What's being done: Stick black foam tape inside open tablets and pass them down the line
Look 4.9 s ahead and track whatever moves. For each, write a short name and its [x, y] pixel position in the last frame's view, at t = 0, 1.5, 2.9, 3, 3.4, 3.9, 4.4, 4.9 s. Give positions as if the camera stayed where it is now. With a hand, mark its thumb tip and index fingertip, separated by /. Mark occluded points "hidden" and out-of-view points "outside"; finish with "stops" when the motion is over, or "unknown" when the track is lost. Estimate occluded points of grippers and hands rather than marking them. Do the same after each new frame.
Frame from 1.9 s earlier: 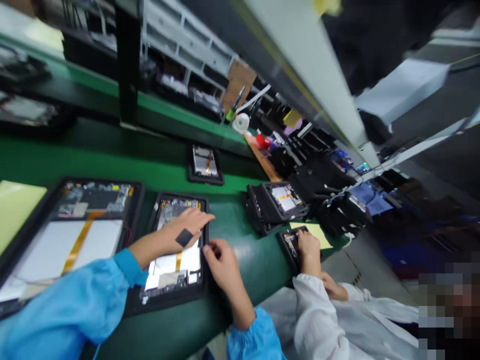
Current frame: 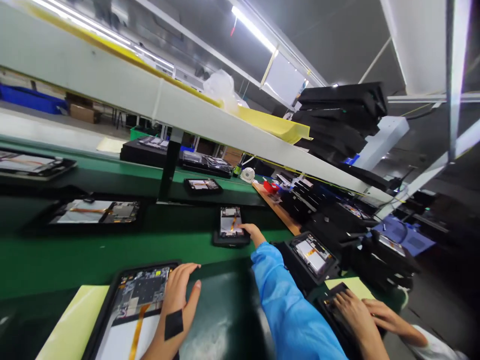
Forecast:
open tablet in black tray: [231, 224] [220, 290] stops
small black foam tape strip: hidden hidden hidden hidden hidden hidden [232, 311] [245, 302]
left hand: [195, 280]/[198, 269] [212, 334]/[217, 305] [213, 333]/[236, 310] [213, 338]/[237, 313] [209, 333]/[233, 310] [209, 332]/[230, 307] [216, 338]/[234, 312] [225, 331]/[241, 308]
right hand: [238, 216]/[239, 217] [223, 331]/[218, 317] [237, 326]/[232, 326] [240, 323]/[235, 325] [242, 322]/[239, 324] [236, 328]/[231, 318] [234, 327]/[230, 314] [248, 310]/[243, 299]

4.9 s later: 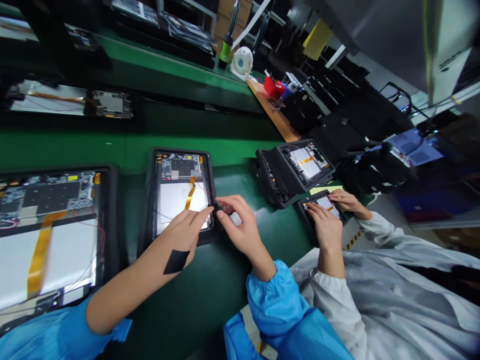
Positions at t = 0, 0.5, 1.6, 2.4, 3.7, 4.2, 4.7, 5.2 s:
small black foam tape strip: [215, 205] [210, 211] [213, 211] [208, 220] [206, 218] hidden hidden hidden
small black foam tape strip: hidden hidden hidden hidden hidden hidden [160, 305] [238, 217]
left hand: [193, 227]/[214, 209] [196, 225]/[210, 209] [192, 224]/[205, 201] [201, 230]/[209, 223] [197, 225]/[201, 224] [193, 233]/[204, 228] [184, 264]/[201, 258] [197, 226]/[200, 232]
right hand: [218, 211]/[213, 202] [213, 213]/[206, 219] [227, 217]/[218, 211] [221, 219]/[207, 219] [214, 232]/[206, 218] [198, 236]/[185, 229] [161, 287]/[156, 296] [247, 213]/[245, 217]

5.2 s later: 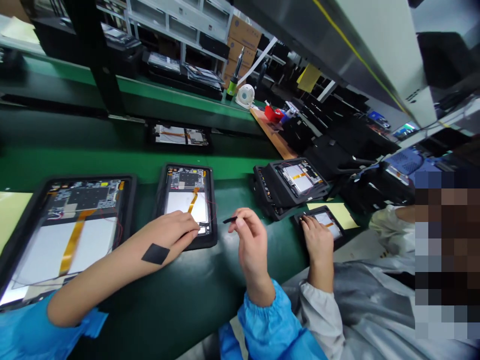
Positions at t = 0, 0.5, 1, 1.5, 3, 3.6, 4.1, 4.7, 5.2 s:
small black foam tape strip: [229, 220] [232, 198] [234, 199] [228, 200] [210, 199] [209, 198] [216, 193] stops
left hand: [195, 228]/[198, 236] [199, 223]/[212, 227] [205, 220]/[207, 230] [204, 207]/[205, 218] [203, 187]/[206, 197] [198, 185]/[203, 192] [206, 181]/[201, 190] [203, 181]/[200, 186] [199, 180]/[202, 185]
right hand: [237, 216]/[236, 220] [236, 204]/[234, 201] [238, 203]/[237, 200] [232, 205]/[231, 202] [208, 200]/[213, 202] [211, 209]/[213, 202] [213, 208]/[217, 196] [204, 217]/[207, 198] [208, 213]/[207, 198]

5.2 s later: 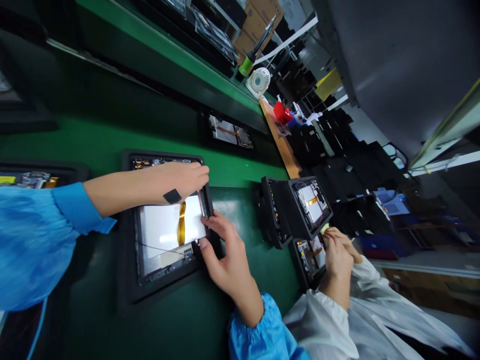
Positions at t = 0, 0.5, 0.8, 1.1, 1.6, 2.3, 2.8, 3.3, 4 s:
small black foam tape strip: [211, 212] [212, 215] [213, 215] [210, 213] [204, 220] [210, 220] [196, 209] stops
left hand: [194, 186]/[195, 190] [194, 208]/[201, 218] [192, 202]/[193, 209] [192, 195]/[192, 204] [194, 208]/[193, 224] [182, 196]/[186, 206] [184, 196]/[190, 207] stops
right hand: [202, 242]/[204, 222] [202, 244]/[215, 217] [200, 247]/[214, 221] [208, 240]/[213, 217] [199, 254]/[203, 228] [215, 232]/[210, 223] [194, 217]/[196, 217] [197, 215]/[199, 216] [201, 219]/[193, 213]

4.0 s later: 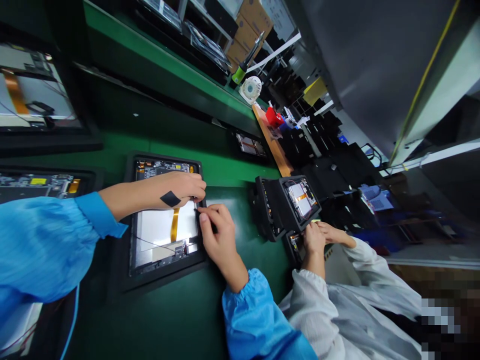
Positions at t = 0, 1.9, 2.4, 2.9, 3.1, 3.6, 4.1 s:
open tablet in black tray: [166, 215] [300, 194] stops
open tablet in black tray: [23, 92] [50, 110] [85, 89] [209, 236] [196, 243] [192, 240] [192, 240]
left hand: [187, 196]/[190, 206] outside unknown
right hand: [201, 214]/[193, 209] [144, 90]/[149, 92] [117, 97]/[132, 124] [222, 241]/[229, 235] [217, 251]/[223, 238] unknown

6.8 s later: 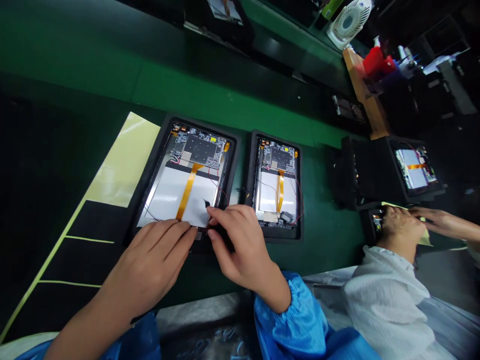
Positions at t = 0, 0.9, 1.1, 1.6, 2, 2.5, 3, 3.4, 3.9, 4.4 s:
small black foam tape strip: [207, 204] [205, 232] [204, 232] [222, 220] [205, 234] [207, 231] [204, 232] [205, 231] [204, 230] [196, 230]
left hand: [184, 240]/[198, 231] [197, 231]/[194, 238] [199, 230]/[194, 241] [200, 229]/[196, 241] [199, 229]/[196, 240] [198, 228]/[196, 239] [198, 229]/[196, 238] [199, 230]/[196, 239] [199, 228]/[195, 242] [185, 233]/[192, 227]
right hand: [216, 234]/[204, 210] [220, 249]/[206, 231] [219, 250]/[205, 230] [203, 277]/[216, 224] [206, 268]/[202, 236] [210, 234]/[207, 227] [205, 235]/[202, 232] [210, 230]/[204, 234] [212, 230]/[208, 219] [207, 251]/[199, 229]

